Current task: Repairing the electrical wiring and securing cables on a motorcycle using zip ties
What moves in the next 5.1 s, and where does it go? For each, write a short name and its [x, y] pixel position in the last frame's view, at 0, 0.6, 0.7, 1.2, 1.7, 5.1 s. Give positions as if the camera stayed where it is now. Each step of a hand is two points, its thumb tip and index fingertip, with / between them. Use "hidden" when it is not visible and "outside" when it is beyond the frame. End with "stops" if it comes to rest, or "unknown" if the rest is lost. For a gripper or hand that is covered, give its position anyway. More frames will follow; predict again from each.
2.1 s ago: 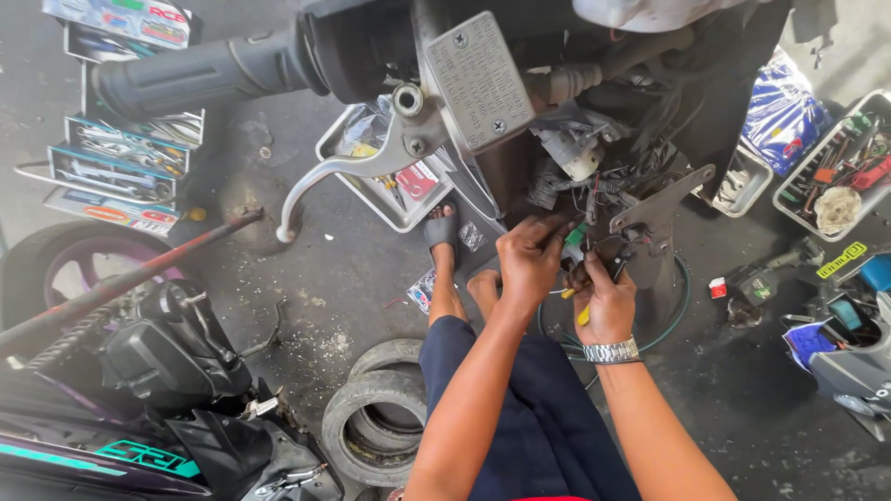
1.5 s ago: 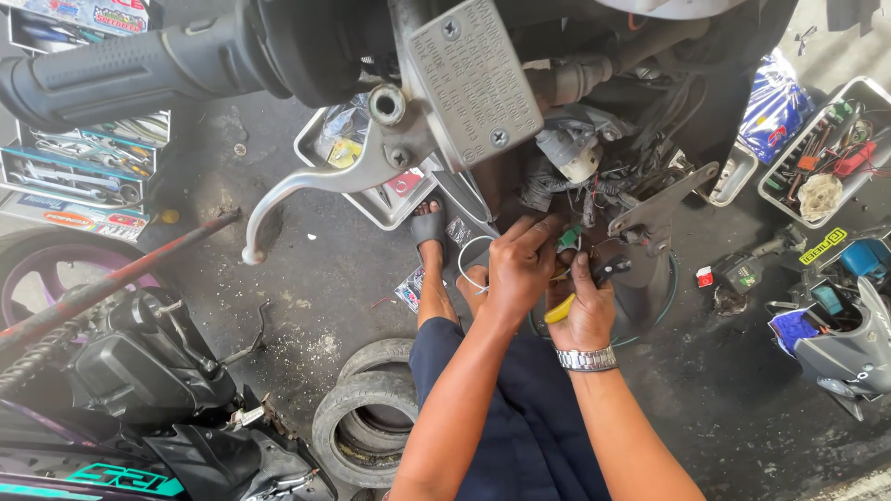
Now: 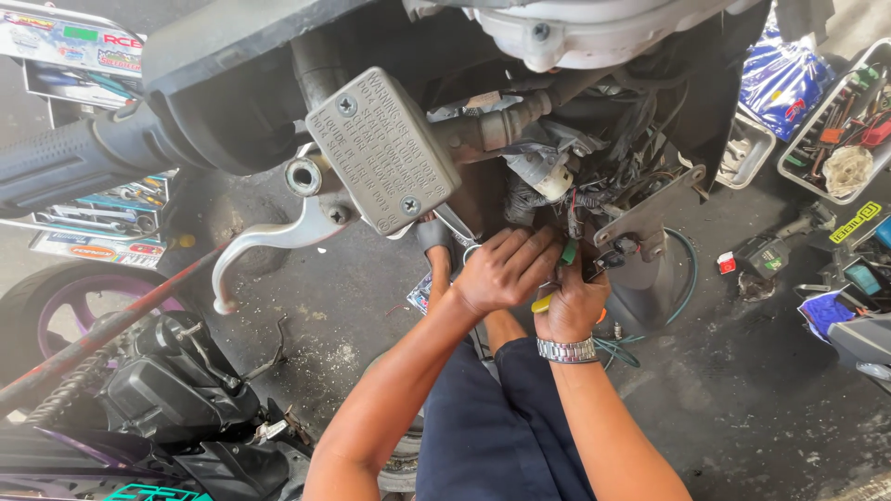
yellow-handled pliers: [568, 283] [573, 288] [575, 286] [598, 291] [591, 282] hidden
green wire connector: [568, 252] [560, 249] [561, 244] [555, 239] [552, 244] hidden
looped white wire: [469, 253] [482, 272] hidden hidden hidden [466, 265]
left hand: [555, 263]/[558, 249] [560, 244]/[561, 234] [561, 245]/[562, 233] [566, 243]/[561, 232] [571, 249]/[569, 231] [555, 247]/[548, 234]
right hand: [578, 236]/[573, 242] [575, 249]/[574, 246] [578, 255]/[579, 252] [574, 260]/[590, 262] [579, 249]/[584, 253] [550, 267]/[548, 263]

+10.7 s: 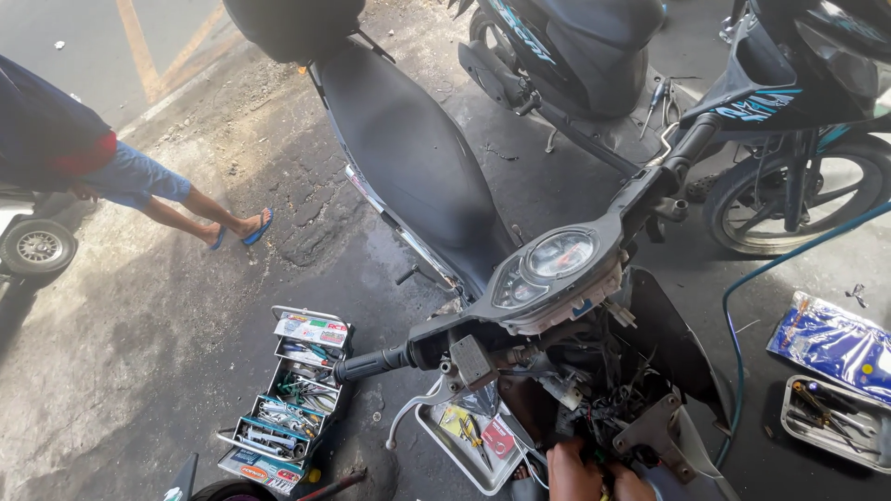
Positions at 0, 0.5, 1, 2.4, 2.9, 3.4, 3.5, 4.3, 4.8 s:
looped white wire: hidden hidden hidden [544, 488] [547, 480] [547, 484] [548, 482] outside outside

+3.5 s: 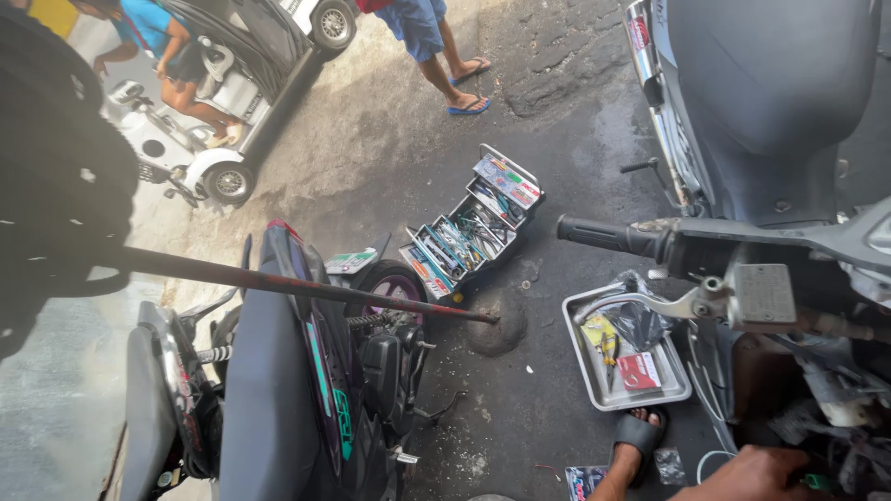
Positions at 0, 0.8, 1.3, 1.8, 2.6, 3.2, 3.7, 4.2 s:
green wire connector: [814, 482] [814, 487] [821, 491] [804, 487] [815, 478] [797, 462] [813, 499] [797, 474]
looped white wire: [707, 461] outside outside outside outside outside outside outside
left hand: [818, 494]/[800, 486] [803, 473]/[789, 488] outside/[824, 483] [818, 492]/[806, 482] [809, 490]/[834, 491] [812, 493]/outside [793, 491]/[818, 486] [814, 498]/outside
right hand: [751, 432]/[746, 427] outside outside outside outside outside stops

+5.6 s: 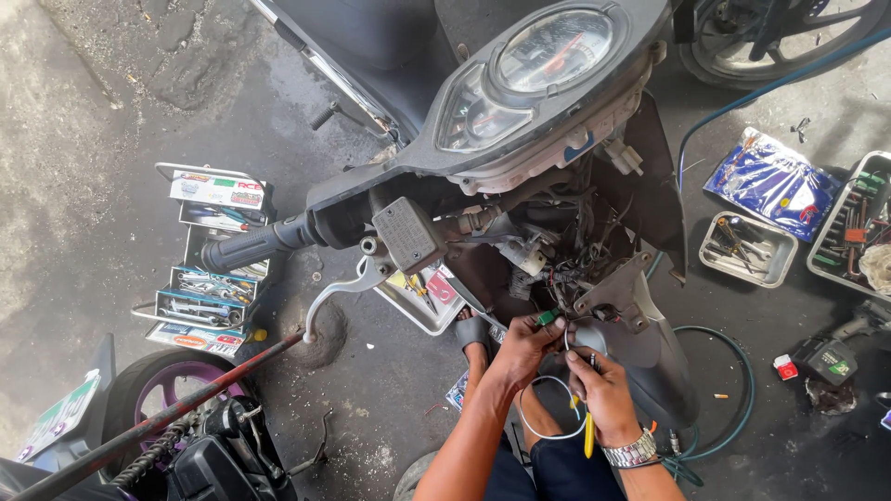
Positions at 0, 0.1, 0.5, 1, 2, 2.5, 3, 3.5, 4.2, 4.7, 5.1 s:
yellow-handled pliers: [586, 404] [581, 401] [577, 403] [553, 417] [839, 459] [803, 267] [780, 264] [797, 289] [795, 283] [748, 260] [762, 269]
black flashlight: hidden hidden hidden hidden hidden hidden [770, 230] [837, 263] [796, 272] [761, 253] [779, 258]
looped white wire: [546, 409] [546, 411] [540, 408] [524, 430] hidden hidden hidden hidden hidden hidden hidden
left hand: [564, 320]/[572, 327] [560, 317]/[568, 324] [562, 318]/[563, 325] [560, 319]/[553, 332] unknown
right hand: [570, 355]/[563, 356] [564, 354]/[559, 359] [562, 354]/[557, 369] [556, 357]/[548, 364] [868, 420]/[873, 413] [789, 248]/[784, 245] [766, 244]/[772, 235] [796, 279]/[804, 269] [764, 283]/[769, 275] [759, 262]/[768, 249] [869, 230]/[872, 222]

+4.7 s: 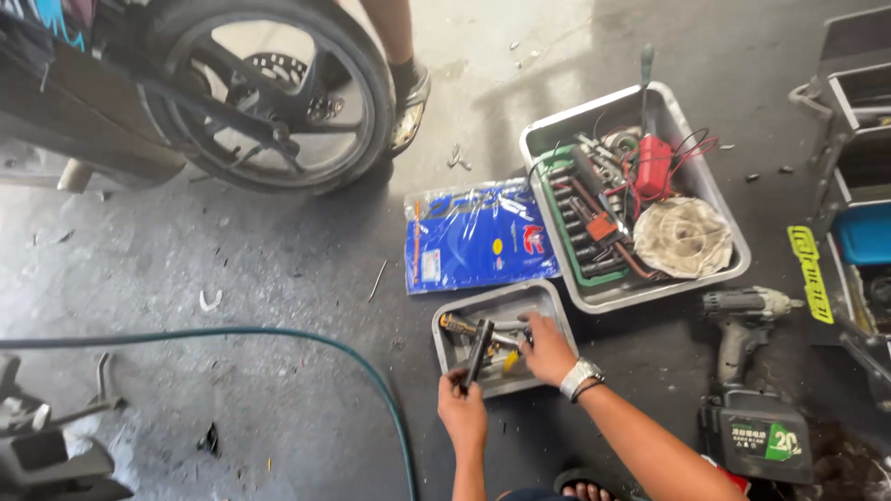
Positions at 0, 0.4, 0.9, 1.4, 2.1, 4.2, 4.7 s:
yellow-handled pliers: [514, 351] [542, 348] [542, 348] [542, 348] [542, 348] hidden hidden
black flashlight: [476, 355] [504, 345] [504, 345] [504, 345] [504, 345] [504, 345] hidden
left hand: [473, 389]/[468, 373] [515, 406]/[517, 397] [523, 421]/[518, 408] [524, 413]/[522, 403] [527, 411]/[525, 402] [467, 380]/[468, 402] unknown
right hand: [522, 347]/[521, 320] [600, 212]/[592, 200] [630, 137]/[619, 129] [628, 142]/[605, 142] [638, 147]/[629, 145] unknown

